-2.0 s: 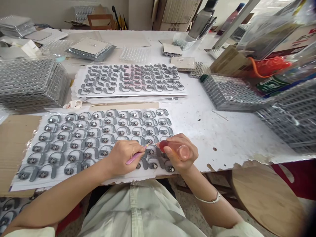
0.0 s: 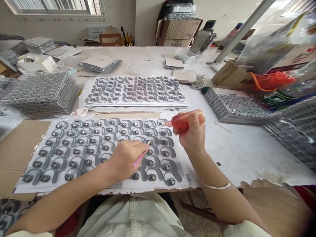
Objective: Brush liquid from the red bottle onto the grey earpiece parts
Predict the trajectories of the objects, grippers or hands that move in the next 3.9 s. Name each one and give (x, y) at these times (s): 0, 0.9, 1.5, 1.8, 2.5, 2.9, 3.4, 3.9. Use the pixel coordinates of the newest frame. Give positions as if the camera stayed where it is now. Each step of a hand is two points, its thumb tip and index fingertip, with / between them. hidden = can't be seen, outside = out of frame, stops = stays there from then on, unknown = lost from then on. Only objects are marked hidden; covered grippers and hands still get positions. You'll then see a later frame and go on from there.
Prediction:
red squeeze bottle: (187, 120) (165, 136) (164, 137) (164, 136) (165, 136) (169, 136) stops
small pink-handled brush: (142, 155) (147, 159) (147, 160) (146, 159) stops
left hand: (146, 151)/(150, 152) (144, 157)/(148, 157) (144, 159)/(147, 160) (143, 158)/(147, 159) (144, 157)/(147, 158) (144, 157)/(147, 156) (144, 157)/(147, 158) (143, 154)/(148, 155)
right hand: (195, 111)/(185, 119) (155, 134)/(159, 135) (154, 134)/(158, 136) (155, 134)/(158, 135) (156, 134)/(159, 136) stops

